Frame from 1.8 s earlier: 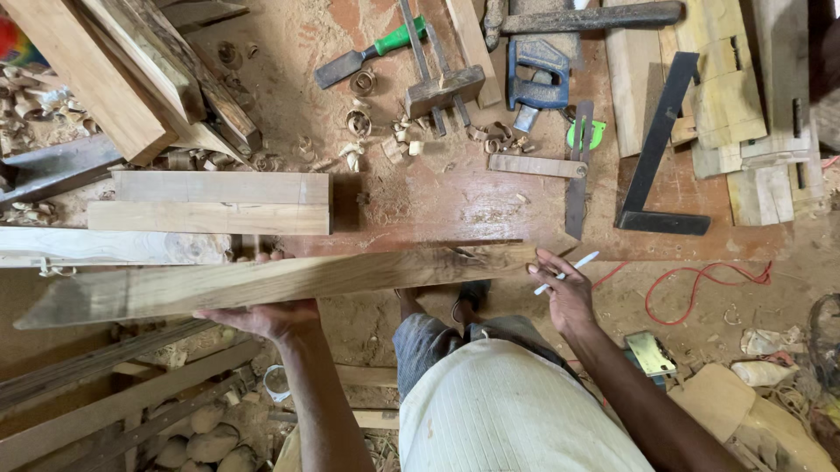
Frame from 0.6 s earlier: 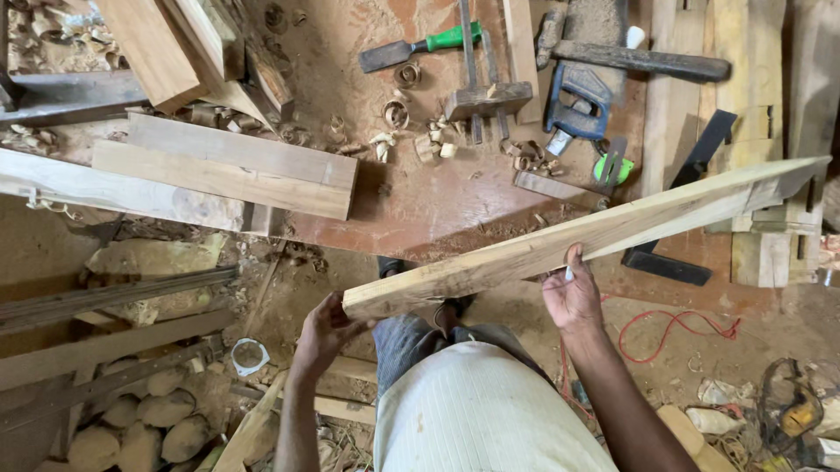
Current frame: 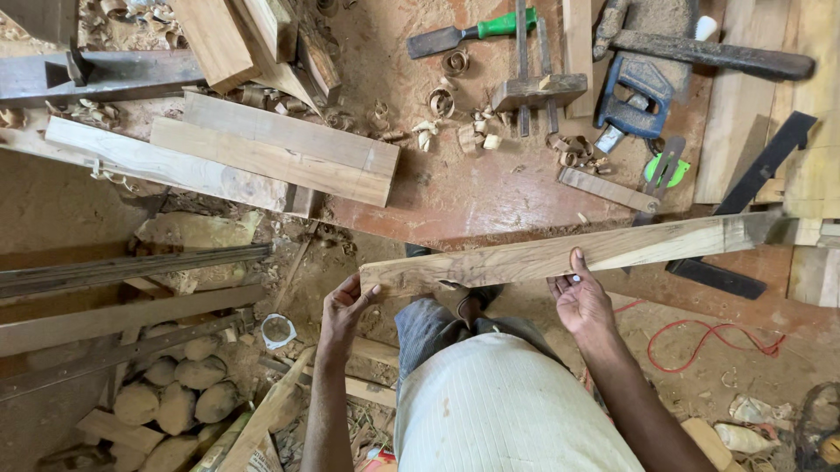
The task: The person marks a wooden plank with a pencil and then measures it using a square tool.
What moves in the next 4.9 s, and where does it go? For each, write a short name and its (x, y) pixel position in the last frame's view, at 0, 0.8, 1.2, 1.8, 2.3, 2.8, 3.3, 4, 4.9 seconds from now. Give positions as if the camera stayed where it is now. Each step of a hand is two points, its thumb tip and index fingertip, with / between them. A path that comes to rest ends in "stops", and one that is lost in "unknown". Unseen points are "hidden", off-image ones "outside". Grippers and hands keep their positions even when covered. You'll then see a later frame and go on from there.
long wooden plank with a dark knot and grey tapered end: (571, 254) (570, 253) (563, 253) (553, 244) (553, 237) (556, 242) (553, 247) (550, 248) (544, 242)
white pen-like pencil: (574, 279) (574, 281) (601, 319) (567, 248) (601, 237) (548, 255) (555, 250) (495, 242) (486, 264)
left hand: (377, 289)/(377, 273) (373, 275)/(371, 262) (382, 274)/(375, 257) (390, 271)/(380, 249) (395, 270)/(382, 251) (396, 270)/(382, 254) (397, 273)/(383, 254) (397, 270)/(379, 254) (400, 263)/(385, 247)
right hand: (579, 256)/(573, 253) (584, 269)/(572, 264) (602, 306)/(571, 294) (550, 253)/(543, 240) (574, 229)/(576, 219) (512, 259)/(515, 255) (521, 259)/(523, 253) (460, 258)/(460, 255) (455, 264)/(454, 259)

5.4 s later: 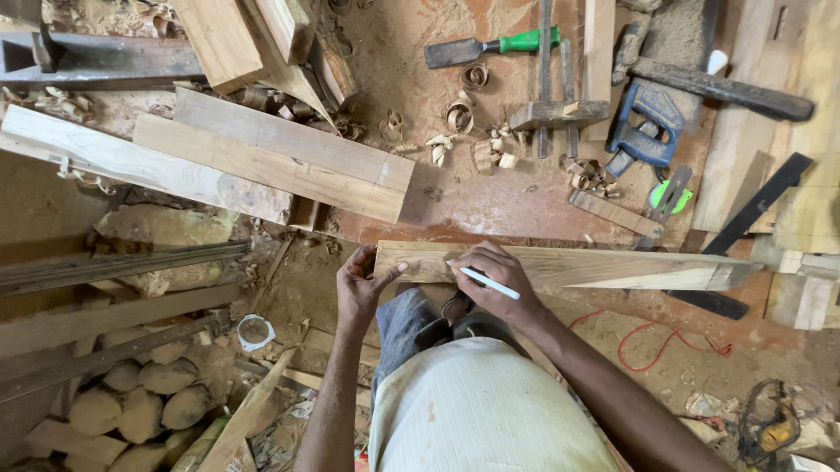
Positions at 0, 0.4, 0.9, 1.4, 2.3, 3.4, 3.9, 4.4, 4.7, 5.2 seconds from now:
long wooden plank with a dark knot and grey tapered end: (562, 267) (573, 271) (568, 270) (535, 288) (518, 294) (528, 298) (529, 285) (526, 281) stops
white pen-like pencil: (484, 279) (536, 286) (610, 287) (568, 299) (542, 310) (552, 310) (567, 297) (576, 288) stops
left hand: (403, 268)/(390, 248) (401, 265)/(390, 248) (395, 260)/(387, 250) (355, 249)/(339, 248) (345, 249)/(339, 248) (419, 268)/(421, 273) (448, 272)/(448, 266) (499, 290)/(450, 265) (498, 288)/(454, 261) (509, 293)/(450, 262)
right hand: (455, 273)/(456, 269) (509, 273)/(511, 268) (580, 293)/(596, 252) (553, 315)/(557, 272) (528, 315)/(543, 279) (539, 316)/(555, 281) (550, 306)/(563, 270) (561, 302)/(567, 263) stops

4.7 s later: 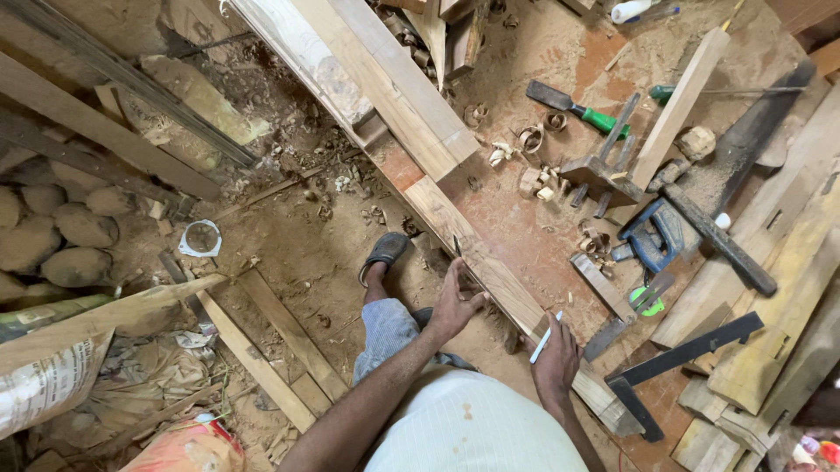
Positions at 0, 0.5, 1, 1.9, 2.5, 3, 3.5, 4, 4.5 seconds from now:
long wooden plank with a dark knot and grey tapered end: (514, 299) (515, 296) (530, 312) stops
left hand: (487, 296)/(461, 257) (496, 303)/(458, 254) (396, 312)/(389, 297) (355, 344)/(351, 332) (348, 343)/(342, 333) (346, 340)/(342, 330) (343, 297)/(347, 284) (357, 159)/(359, 143) (401, 133)/(414, 92)
right hand: (523, 341)/(550, 313) (527, 341)/(553, 310) (523, 339)/(551, 311) (517, 342)/(545, 314) (516, 341)/(548, 315) (518, 338)/(549, 312) (527, 340)/(556, 312) (526, 343)/(566, 328) (383, 378)/(404, 390)

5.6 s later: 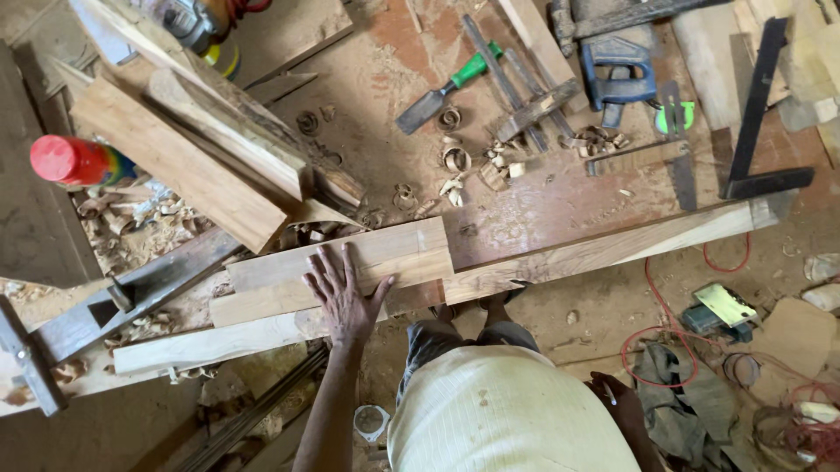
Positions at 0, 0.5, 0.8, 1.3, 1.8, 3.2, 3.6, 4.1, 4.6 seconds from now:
white pen-like pencil: (610, 393) hidden hidden hidden hidden hidden (580, 404) (582, 403) (593, 412)
shorter pale plank with a brown end: (234, 341) (234, 341) (234, 341) (234, 341) (234, 341) (234, 341) (234, 341) (225, 343) (215, 361)
left hand: (392, 279)/(341, 243) (391, 280)/(336, 248) (432, 315)/(422, 328) (418, 322)/(414, 321) (417, 324)/(413, 334) (248, 312)/(229, 351) (232, 313)/(221, 341) (218, 330)/(218, 343) (200, 350)/(198, 351)
right hand: (584, 379)/(587, 364) (577, 371)/(582, 357) (576, 363)/(579, 349) (570, 358)/(572, 345) (566, 354)/(569, 342) (564, 392)/(569, 381) (558, 393)/(565, 384) (560, 391)/(566, 381) (570, 401)/(573, 389)

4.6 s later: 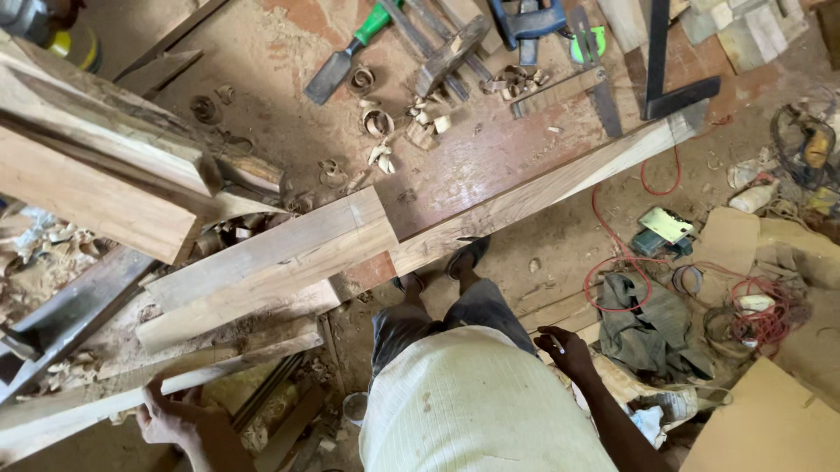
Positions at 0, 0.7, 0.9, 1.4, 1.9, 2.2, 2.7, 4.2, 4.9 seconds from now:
white pen-like pencil: (558, 345) (594, 253) (625, 246) (639, 251) (596, 258) (593, 256) (587, 254) (609, 205) (630, 183)
shorter pale plank with a brown end: (157, 387) (433, 267) (540, 248) (574, 235) (570, 200) (562, 188) (553, 188) (502, 162) (525, 163)
left hand: (148, 381)/(148, 383) (416, 297)/(381, 252) (488, 273)/(469, 232) (496, 261)/(519, 241) (535, 233)/(504, 179) (531, 223)/(500, 167) (523, 227)/(500, 170) (483, 225)/(459, 189) (389, 277)/(361, 277)
right hand: (536, 340)/(538, 328) (569, 249)/(561, 239) (597, 241)/(589, 229) (613, 252)/(605, 237) (568, 263)/(560, 247) (565, 256)/(554, 242) (558, 252)/(550, 236) (568, 234)/(563, 187) (596, 212)/(593, 169)

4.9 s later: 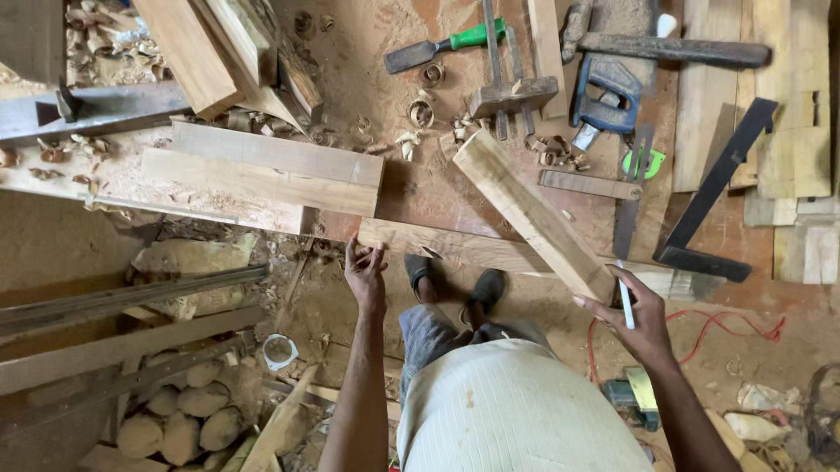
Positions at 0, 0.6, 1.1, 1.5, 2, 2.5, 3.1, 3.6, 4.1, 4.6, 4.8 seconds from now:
white pen-like pencil: (625, 296) (571, 240) (567, 234) (565, 237) (584, 243) (653, 261) (657, 258) (654, 252) stops
shorter pale plank with a brown end: (541, 220) (513, 238) (515, 232) (513, 232) (506, 237) (506, 238) (518, 237) (517, 233) stops
left hand: (378, 247)/(359, 234) (378, 243)/(376, 235) (395, 228)/(381, 226) (395, 229)/(390, 230) (393, 230)/(392, 238) (389, 231)/(387, 237) (395, 231)/(396, 238) (397, 230)/(390, 230) (399, 227)/(394, 227) (408, 226)/(394, 221) (412, 224)/(397, 209)
right hand: (579, 301)/(602, 266) (544, 263)/(551, 221) (540, 258)/(547, 216) (540, 258)/(547, 220) (568, 273)/(558, 221) (621, 279)/(641, 231) (621, 270)/(648, 233) (621, 266)/(643, 231) (624, 262)/(647, 226) stops

